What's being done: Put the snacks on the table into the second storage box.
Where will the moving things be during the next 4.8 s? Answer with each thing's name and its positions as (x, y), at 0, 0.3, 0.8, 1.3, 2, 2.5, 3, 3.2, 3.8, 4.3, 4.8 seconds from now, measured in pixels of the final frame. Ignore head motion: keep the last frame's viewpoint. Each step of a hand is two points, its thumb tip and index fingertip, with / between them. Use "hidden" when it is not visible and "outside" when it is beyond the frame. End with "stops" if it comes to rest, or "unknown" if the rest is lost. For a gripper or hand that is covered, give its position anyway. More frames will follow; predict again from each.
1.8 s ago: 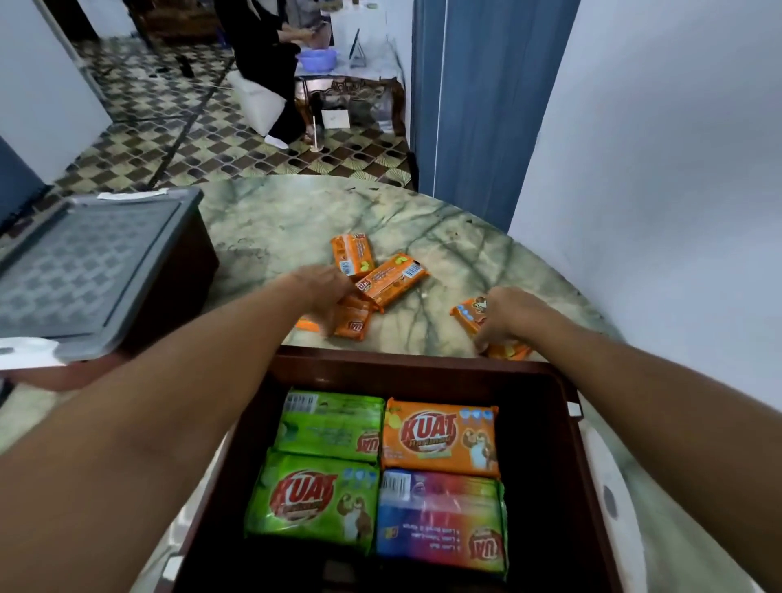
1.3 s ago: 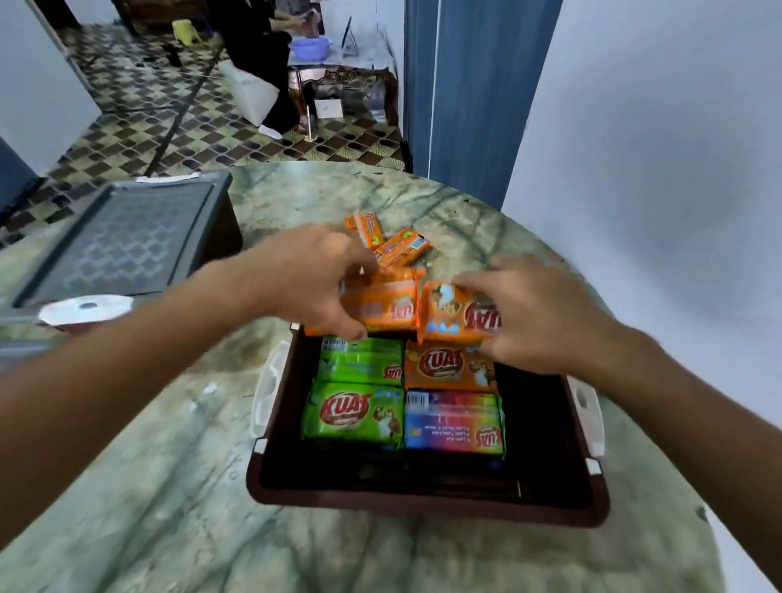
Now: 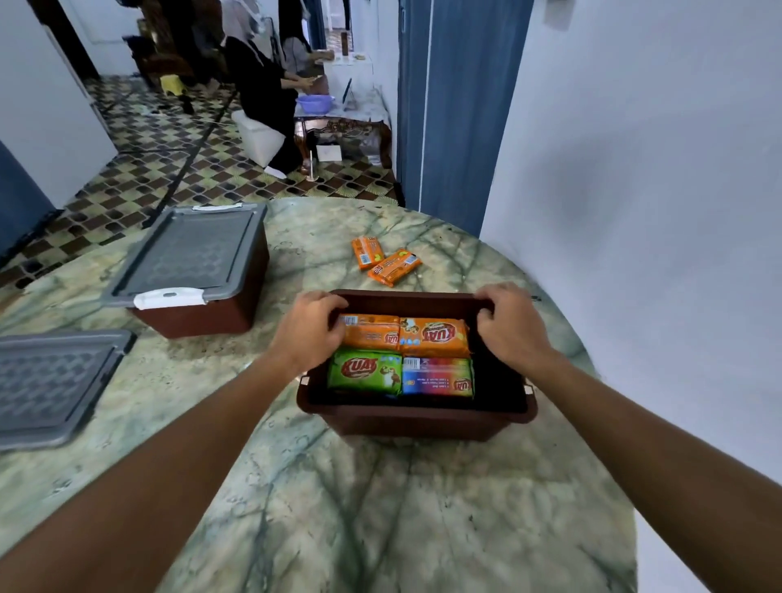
orange snack packet: (368, 252) (368, 252) (368, 252) (368, 252) (366, 266) (364, 304) (362, 339) stops
orange snack packet: (395, 267) (395, 267) (395, 267) (395, 267) (398, 273) (418, 286) (415, 338) (416, 337) (415, 341) (416, 342) (423, 339)
brown storage box with white latches: (417, 363) (416, 363) (405, 337) stops
left hand: (342, 319)/(343, 302) (315, 306)/(316, 321) (307, 292)/(314, 318) (348, 245)/(363, 225) (358, 281)/(361, 260) (378, 324)/(377, 290) (370, 357)/(374, 334) (372, 377)/(371, 320) (376, 374)/(372, 300) (375, 373)/(374, 299) (387, 351)/(372, 302)
right hand: (485, 309)/(476, 293) (514, 312)/(515, 333) (479, 278)/(481, 307) (409, 236)/(397, 222) (409, 282)/(404, 263) (433, 306)/(427, 274) (424, 350)/(403, 324) (421, 373)/(404, 315) (412, 376)/(385, 303) (411, 375)/(385, 303) (401, 345)/(392, 299)

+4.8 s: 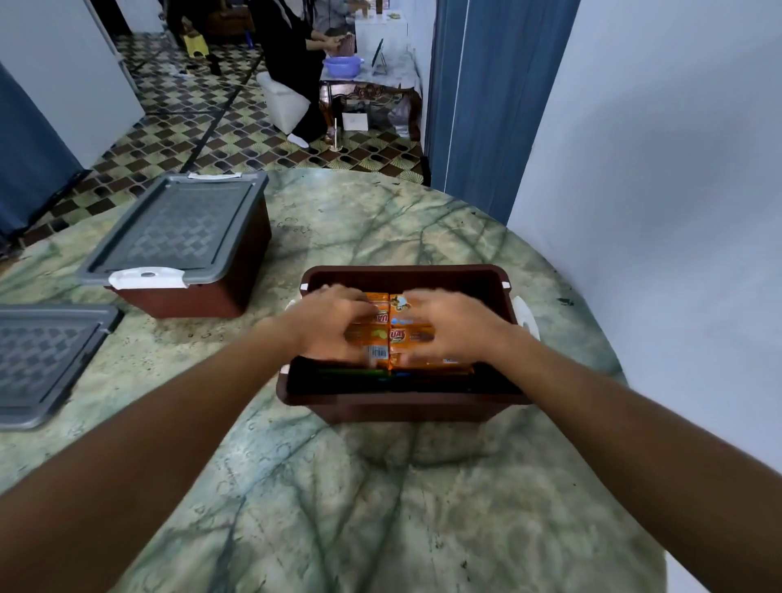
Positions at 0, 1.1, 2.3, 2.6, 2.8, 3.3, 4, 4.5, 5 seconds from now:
orange snack packet: (364, 306) outside outside outside stops
orange snack packet: (422, 306) (81, 573) outside outside stops
orange snack packet: (359, 346) outside outside outside stops
orange snack packet: (428, 348) outside outside stops
brown storage box with white latches: (407, 342) outside outside outside outside stops
left hand: (383, 362)/(373, 298) outside outside outside outside outside outside outside outside
right hand: (400, 355)/(396, 298) (198, 490)/(246, 527) (182, 517)/(231, 542) (183, 518)/(231, 561) (180, 536)/(206, 488) (88, 533)/(140, 552) (164, 556)/(147, 582) outside outside

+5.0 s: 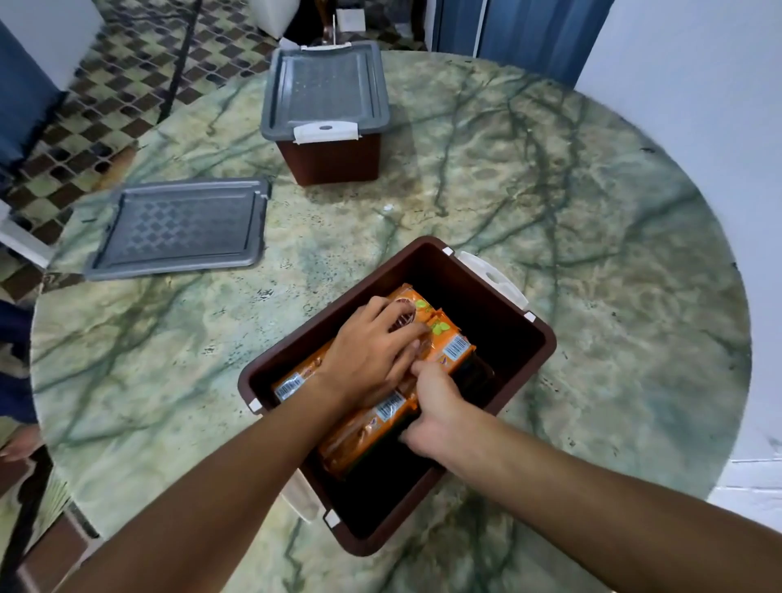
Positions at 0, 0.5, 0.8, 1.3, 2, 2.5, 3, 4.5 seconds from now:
orange snack packet: (304, 377) (304, 377) (304, 377) (320, 376) (251, 271) (253, 245) (322, 207) (364, 220)
orange snack packet: (398, 312) (398, 312) (398, 312) (393, 322) (337, 282) (327, 275) (355, 271) (379, 288)
orange snack packet: (362, 433) (362, 433) (362, 433) (363, 420) (223, 324) (219, 288) (289, 229) (352, 247)
orange snack packet: (435, 353) (435, 353) (435, 353) (430, 358) (337, 335) (313, 325) (318, 299) (340, 301)
brown storage box with white latches: (396, 391) (396, 391) (396, 391) (418, 370) (297, 324) (272, 306) (295, 264) (330, 270)
left hand: (416, 339)/(421, 328) (395, 435)/(349, 333) (399, 417)/(349, 341) (251, 424)/(290, 421) (163, 251)/(210, 267) (189, 207)/(223, 235) (309, 156)/(311, 186) (371, 178)/(361, 199)
right hand: (397, 358)/(387, 364) (431, 412)/(360, 321) (404, 414)/(355, 332) (454, 240)/(454, 277) (428, 255)/(418, 287) (399, 278)/(376, 293) (384, 318)/(374, 317) (376, 327)/(376, 346)

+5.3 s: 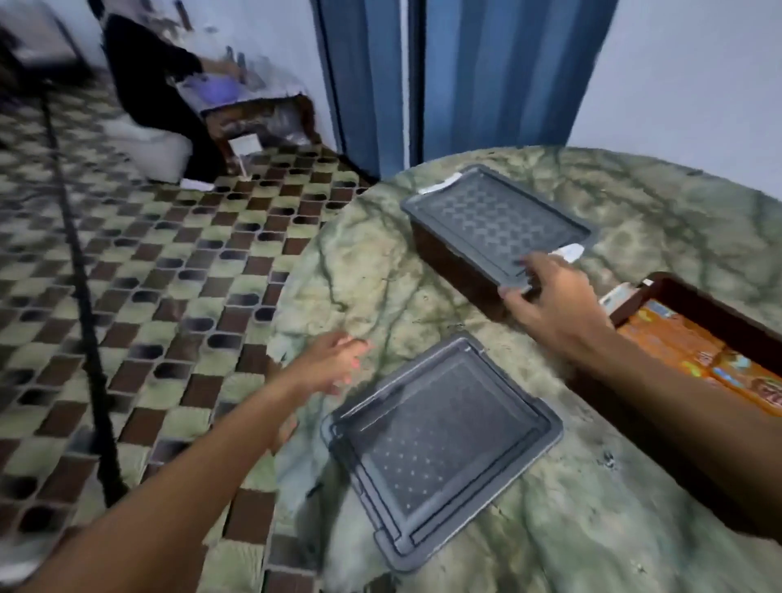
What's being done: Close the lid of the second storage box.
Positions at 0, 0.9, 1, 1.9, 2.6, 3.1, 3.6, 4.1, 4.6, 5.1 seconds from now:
grey plastic box lid: (440, 443) (404, 397) (392, 364) (690, 391) (699, 386) (710, 387) (717, 388) (708, 374) (708, 360) (708, 360)
left hand: (367, 345)/(364, 352) (324, 406)/(310, 397) (319, 345)/(306, 335) (619, 312)/(631, 293) (620, 317)/(617, 307) (646, 321)/(646, 289) (641, 321)/(646, 289) (614, 301)/(624, 282) (583, 288)/(604, 259) (517, 305)/(559, 265)
right hand: (500, 287)/(514, 263) (450, 359)/(462, 345) (464, 323)/(478, 307) outside outside outside outside outside (773, 392)/outside (545, 320)/(593, 281)

